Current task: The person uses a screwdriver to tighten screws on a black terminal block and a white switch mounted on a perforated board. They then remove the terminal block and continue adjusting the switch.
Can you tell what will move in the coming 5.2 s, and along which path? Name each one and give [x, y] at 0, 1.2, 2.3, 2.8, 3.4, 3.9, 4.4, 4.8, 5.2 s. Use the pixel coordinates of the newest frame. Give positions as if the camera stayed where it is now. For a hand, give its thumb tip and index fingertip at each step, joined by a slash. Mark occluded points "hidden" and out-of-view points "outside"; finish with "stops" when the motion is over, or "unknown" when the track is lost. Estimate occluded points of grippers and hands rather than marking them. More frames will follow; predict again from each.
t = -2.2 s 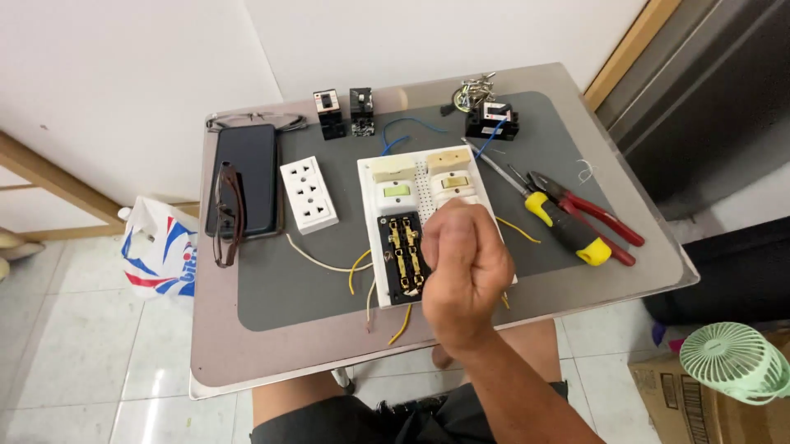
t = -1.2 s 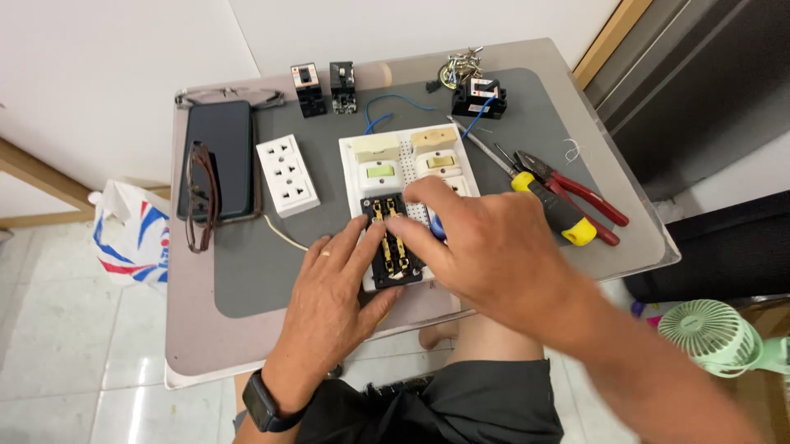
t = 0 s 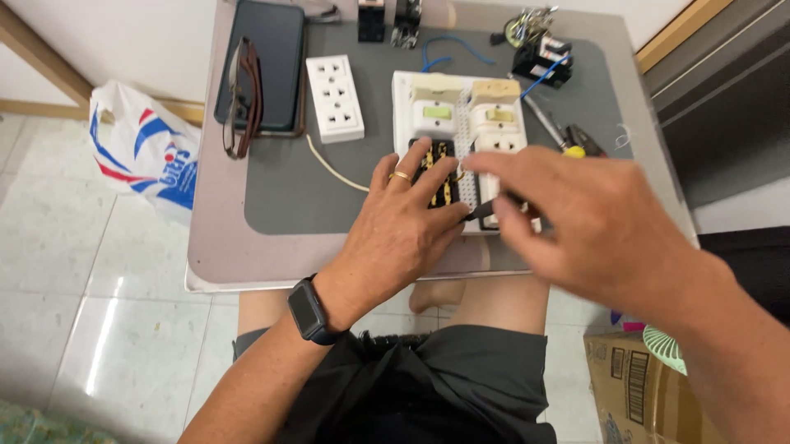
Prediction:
black screwdriver with blue cap: [496, 206] hidden [464, 106] [433, 111] hidden hidden hidden hidden hidden
left hand: [462, 224]/[456, 216] [388, 118]/[390, 116] [396, 158]/[400, 125] [400, 176]/[402, 144] [406, 182]/[410, 151] [409, 182]/[415, 166] [411, 183]/[416, 161] [410, 183]/[407, 157] [400, 180]/[404, 152]
right hand: [504, 199]/[472, 168] [651, 422]/[628, 414] [476, 72]/[472, 29] [442, 81]/[433, 55] [430, 72]/[420, 59] [444, 58]/[423, 32] [456, 9]/[410, 1] [411, 0]/[368, 41] outside/[374, 47]

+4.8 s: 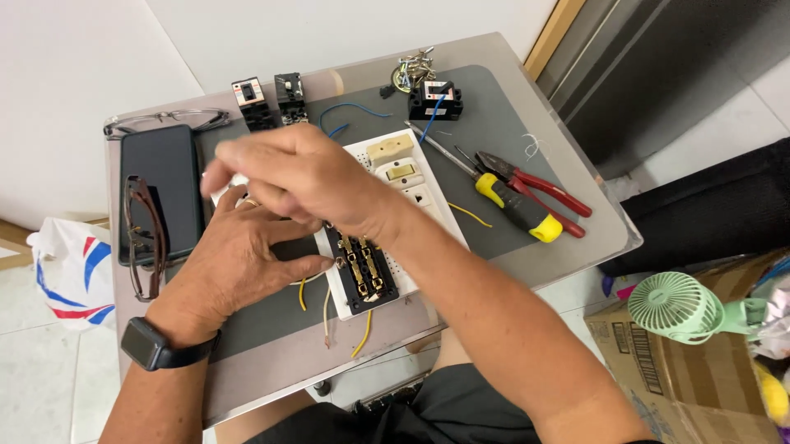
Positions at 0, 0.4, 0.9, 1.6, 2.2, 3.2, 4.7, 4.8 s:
black screwdriver with blue cap: hidden hidden hidden hidden [315, 146] [290, 217] [300, 193] [308, 187]
right hand: [228, 140]/[210, 179] [222, 134]/[217, 183] [243, 154]/[243, 188] [291, 98]/[270, 130] [274, 107]/[256, 151] [251, 111]/[245, 132] [274, 188]/[279, 156] [280, 172]/[289, 156]

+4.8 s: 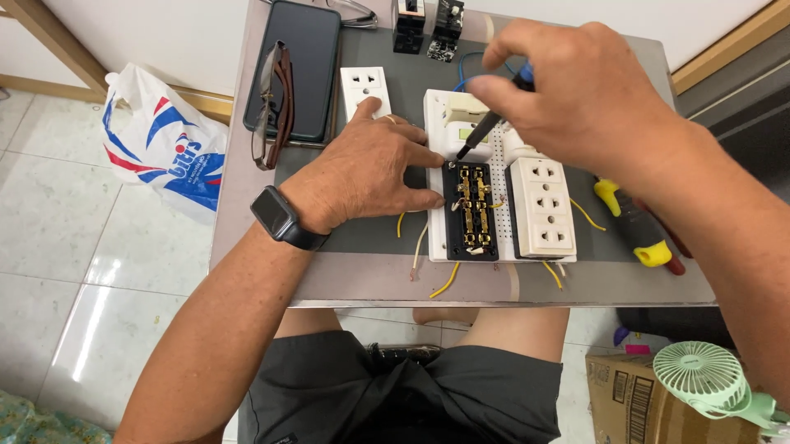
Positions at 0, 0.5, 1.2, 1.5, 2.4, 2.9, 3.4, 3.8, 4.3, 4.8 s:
black screwdriver with blue cap: [490, 118] [493, 119] [499, 114] [499, 119] [634, 175] [594, 214] [561, 220] [602, 212] [595, 222] [590, 224]
black terminal block with brass contacts: [470, 211] [470, 211] [470, 211] [470, 211] [470, 211] [470, 211] [470, 211] [470, 211] [484, 208] [488, 197]
silver screw: [452, 164] [454, 162] [454, 163] [450, 164] [455, 161] [458, 160] [459, 157] [436, 144] [410, 129] [410, 129]
left hand: [440, 205]/[437, 166] [440, 204]/[438, 164] [441, 193]/[442, 159] [453, 169]/[454, 157] [458, 158]/[452, 157] [444, 161]/[438, 174] [452, 157]/[465, 164] [411, 124]/[402, 138] [494, 268]/[512, 162] [521, 249]/[501, 153]
right hand: [475, 92]/[485, 80] [482, 96]/[471, 76] [526, 103]/[486, 56] [514, 105]/[483, 59] [669, 169]/[685, 150] [628, 217]/[641, 199] [596, 224]/[604, 197] [638, 214]/[646, 189] [642, 207]/[634, 186] [636, 207]/[622, 189]

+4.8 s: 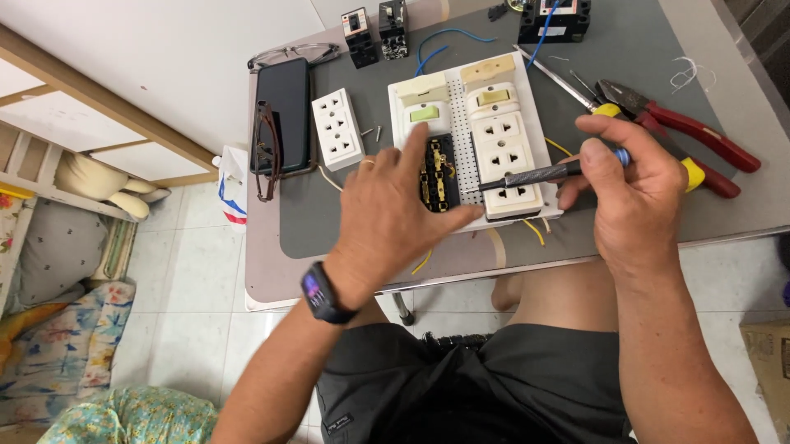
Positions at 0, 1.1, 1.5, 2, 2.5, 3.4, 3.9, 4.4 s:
black screwdriver with blue cap: [549, 174] [540, 172] [539, 170] [550, 171] [566, 164] [599, 153] [359, 230] [338, 222]
black terminal block with brass contacts: [437, 176] [359, 105] [265, 105] [301, 182] [314, 227] [310, 227] [304, 198] [249, 160]
left hand: [479, 218]/[428, 133] [340, 127]/[341, 65] [236, 133]/[240, 56] [291, 225]/[267, 165] [320, 251]/[276, 212] [320, 254]/[274, 217] [286, 233]/[275, 192] [259, 207]/[226, 172]
right hand: [588, 142]/[579, 126] [575, 149]/[569, 131] [573, 147]/[565, 134] [591, 146]/[581, 129] [607, 148]/[592, 132] [637, 156]/[613, 148] [326, 248]/[339, 205] [324, 217]/[335, 230]

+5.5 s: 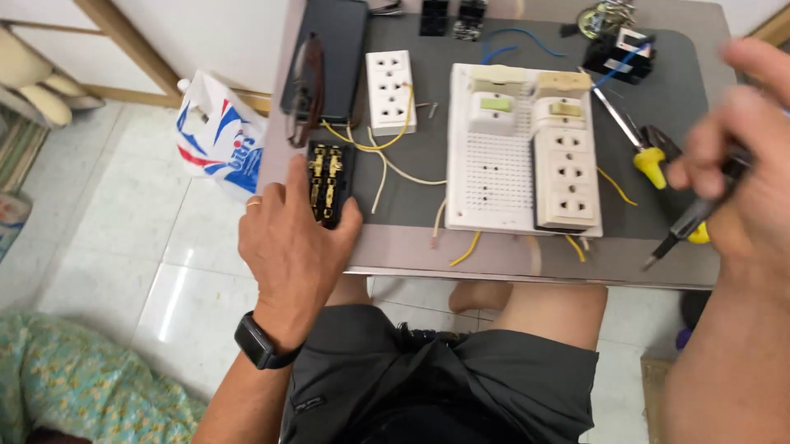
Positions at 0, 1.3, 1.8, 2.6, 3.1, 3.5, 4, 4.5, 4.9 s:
black screwdriver with blue cap: [697, 212] [558, 45] [532, 70] [515, 70] [511, 69] [519, 68] [519, 74] stops
left hand: [347, 205]/[297, 160] [491, 232]/[485, 186] [493, 228]/[482, 183] [487, 230]/[477, 187] [485, 232]/[478, 189] [487, 233]/[481, 190] [471, 143]/[466, 123] [483, 134]/[487, 94] [480, 132]/[483, 100]
right hand: [717, 102]/[714, 53] outside/[551, 3] outside/[526, 17] [527, 36]/[527, 33] [521, 38]/[520, 28] [531, 40]/[508, 28] [541, 45]/[509, 31] [535, 45]/[512, 24] [534, 46]/[509, 31]

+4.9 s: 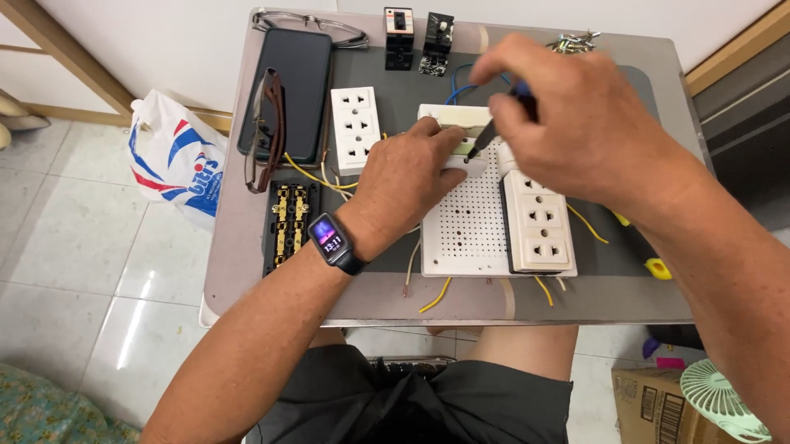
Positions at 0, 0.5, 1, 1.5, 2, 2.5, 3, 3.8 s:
right hand: [512, 99]/[487, 82] [502, 97]/[488, 79] [502, 93]/[496, 85] [502, 88]/[513, 88] [498, 89]/[485, 86] [507, 91]/[479, 80] [507, 90]/[473, 76] [503, 69]/[491, 80]

